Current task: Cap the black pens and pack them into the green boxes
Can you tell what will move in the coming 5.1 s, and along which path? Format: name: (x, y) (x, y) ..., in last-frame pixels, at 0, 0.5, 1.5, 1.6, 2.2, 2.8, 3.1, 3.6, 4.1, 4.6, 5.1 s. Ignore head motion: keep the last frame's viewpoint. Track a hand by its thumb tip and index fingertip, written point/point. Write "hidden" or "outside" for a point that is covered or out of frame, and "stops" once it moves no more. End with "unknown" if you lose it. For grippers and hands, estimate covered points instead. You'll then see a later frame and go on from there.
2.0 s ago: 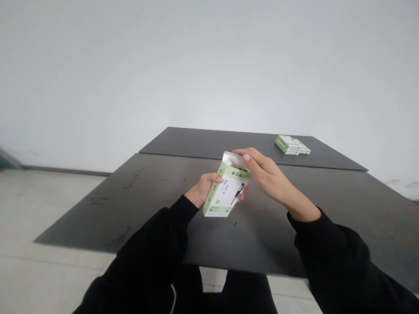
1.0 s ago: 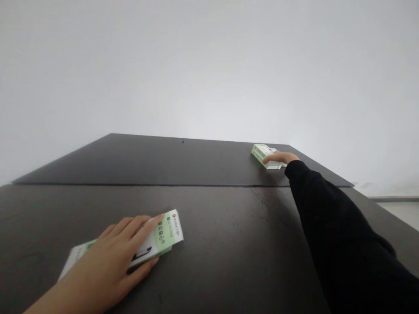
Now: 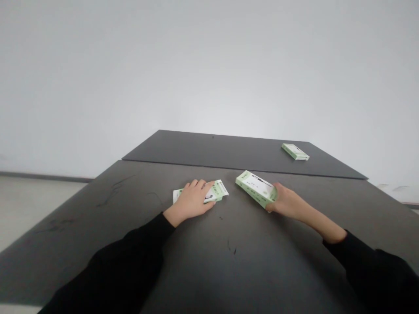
green and white pen box: (257, 185) (264, 195) stops
green and white pen box: (255, 193) (261, 204) stops
green and white pen box: (295, 152) (292, 151) (296, 161) (259, 159) (212, 179) (216, 207) (217, 210) (223, 198) (227, 201) (227, 204) (221, 208)
left hand: (214, 201)/(214, 183) (212, 201)/(213, 183) (216, 193)/(220, 182) (229, 189)/(226, 170) (226, 197)/(215, 164) (211, 188)/(230, 194) (211, 169)/(235, 184) (215, 180)/(216, 179) (222, 194)/(224, 180) (221, 193)/(223, 184) (240, 218)/(220, 187)
right hand: (268, 205)/(269, 191) (288, 153)/(311, 145) (297, 171)/(299, 160) (261, 179)/(269, 152) (223, 172)/(218, 165) (226, 201)/(213, 182) (221, 191)/(217, 191) (226, 183)/(227, 184) (227, 183)/(228, 183) (228, 189)/(232, 190) (222, 197)/(231, 207)

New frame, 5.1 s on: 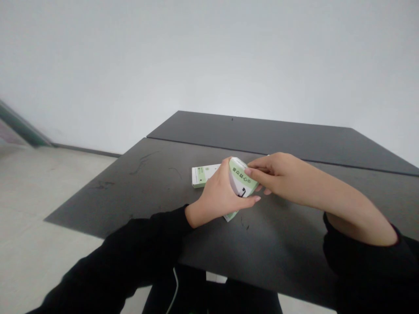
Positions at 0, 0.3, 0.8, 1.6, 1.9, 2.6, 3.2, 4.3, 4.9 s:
green and white pen box: (238, 187) (244, 187) (240, 189) (241, 189) (240, 189) (236, 181) (233, 187) (244, 196) (246, 202)
left hand: (258, 198)/(239, 167) (253, 201)/(247, 167) (245, 202)/(250, 167) (244, 203)/(250, 169) (244, 201)/(252, 167) (246, 197)/(236, 159) (245, 193)/(237, 157) (252, 228)/(247, 164) (253, 232)/(247, 163)
right hand: (242, 174)/(250, 186) (248, 183)/(255, 193) (253, 189)/(256, 191) (255, 187)/(253, 191) (254, 185)/(242, 176) (243, 172)/(244, 164) (251, 182)/(236, 179) (248, 176)/(246, 175) (251, 176)/(248, 169)

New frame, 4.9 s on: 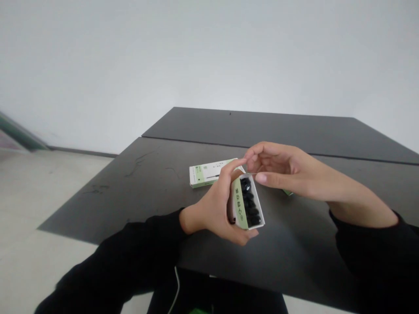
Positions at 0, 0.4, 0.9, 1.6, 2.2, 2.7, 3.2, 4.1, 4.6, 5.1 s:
green and white pen box: (246, 202) (250, 213) (245, 211) (245, 212) (245, 211) (244, 204) (245, 203) (243, 199) (243, 198) (247, 197)
left hand: (255, 234)/(246, 160) (252, 254)/(255, 182) (246, 256)/(248, 181) (248, 259)/(244, 179) (250, 257)/(246, 181) (248, 250)/(245, 176) (250, 248)/(247, 176) (249, 243)/(246, 174) (251, 239)/(247, 174) (264, 229)/(243, 160)
right hand: (251, 175)/(247, 167) (239, 171)/(239, 172) (265, 200)/(258, 210) (261, 196)/(261, 207) unknown

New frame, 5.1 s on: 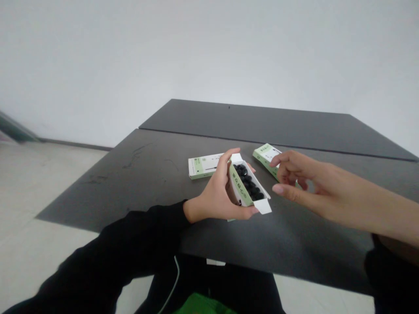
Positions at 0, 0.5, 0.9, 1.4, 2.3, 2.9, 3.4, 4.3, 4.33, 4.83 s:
green and white pen box: hidden (235, 188) (227, 183) (227, 173) (222, 196) hidden (211, 204) (214, 212) (213, 211) (205, 215)
left hand: (260, 217)/(242, 152) (251, 194)/(243, 153) (254, 189)/(239, 151) (250, 185)/(230, 139) (250, 187)/(247, 146) (248, 188)/(252, 161) (248, 189)/(252, 157) (248, 188)/(253, 154) (248, 188)/(253, 153) (248, 186)/(255, 162)
right hand: (276, 191)/(268, 171) (248, 192)/(236, 165) (248, 166)/(241, 169) (234, 161)/(220, 143) (258, 173)/(238, 164) (256, 176)/(245, 174) (249, 172)/(251, 175) (247, 171)/(250, 175) (247, 171)/(250, 174) (253, 177)/(247, 177)

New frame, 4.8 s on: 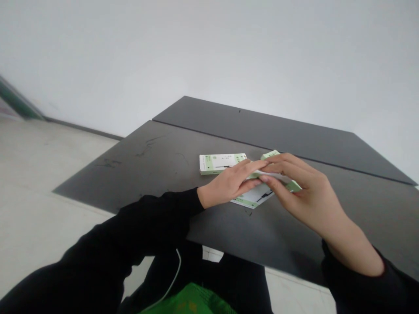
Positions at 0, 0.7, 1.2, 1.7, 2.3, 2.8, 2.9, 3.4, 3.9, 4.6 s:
green and white pen box: (285, 171) (285, 171) (285, 171) (285, 171) (286, 167) (254, 162) (251, 168) (250, 190) (260, 168) (268, 171)
green and white pen box: (256, 189) (257, 186) (288, 149) (300, 135) stops
left hand: (259, 184)/(269, 163) (257, 177)/(263, 164) (242, 171)/(248, 172) (239, 175)/(243, 174) (241, 170)/(244, 177) (267, 170)/(257, 138) (263, 175)/(256, 142) (243, 194)/(261, 182) (269, 183)/(262, 151) (275, 192)/(265, 164)
right hand: (267, 176)/(261, 176) (260, 193)/(261, 174) unknown

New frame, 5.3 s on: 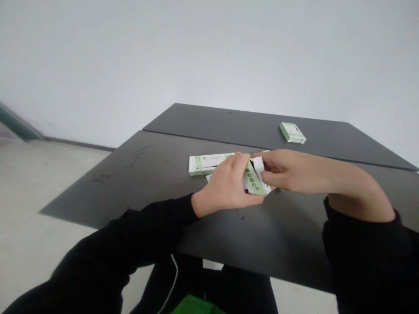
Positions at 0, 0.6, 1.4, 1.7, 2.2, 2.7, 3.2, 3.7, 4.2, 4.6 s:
green and white pen box: (243, 180) (239, 179) (234, 181) (233, 181) (229, 180) (235, 190) (236, 189) stops
left hand: (265, 193)/(255, 165) (260, 194)/(252, 165) (252, 183)/(242, 157) (255, 184)/(242, 157) (254, 197)/(245, 157) (259, 207)/(248, 150) (263, 217)/(248, 150) (262, 219)/(250, 157) (252, 226)/(244, 171) (254, 226)/(244, 172)
right hand: (260, 179)/(260, 184) (248, 174)/(246, 179) (237, 168)/(241, 179) (252, 171)/(246, 160) (257, 195)/(246, 193) (240, 165)/(244, 162) (236, 155)/(240, 158) (250, 155)/(247, 155) (245, 173)/(230, 171) (247, 174)/(236, 175)

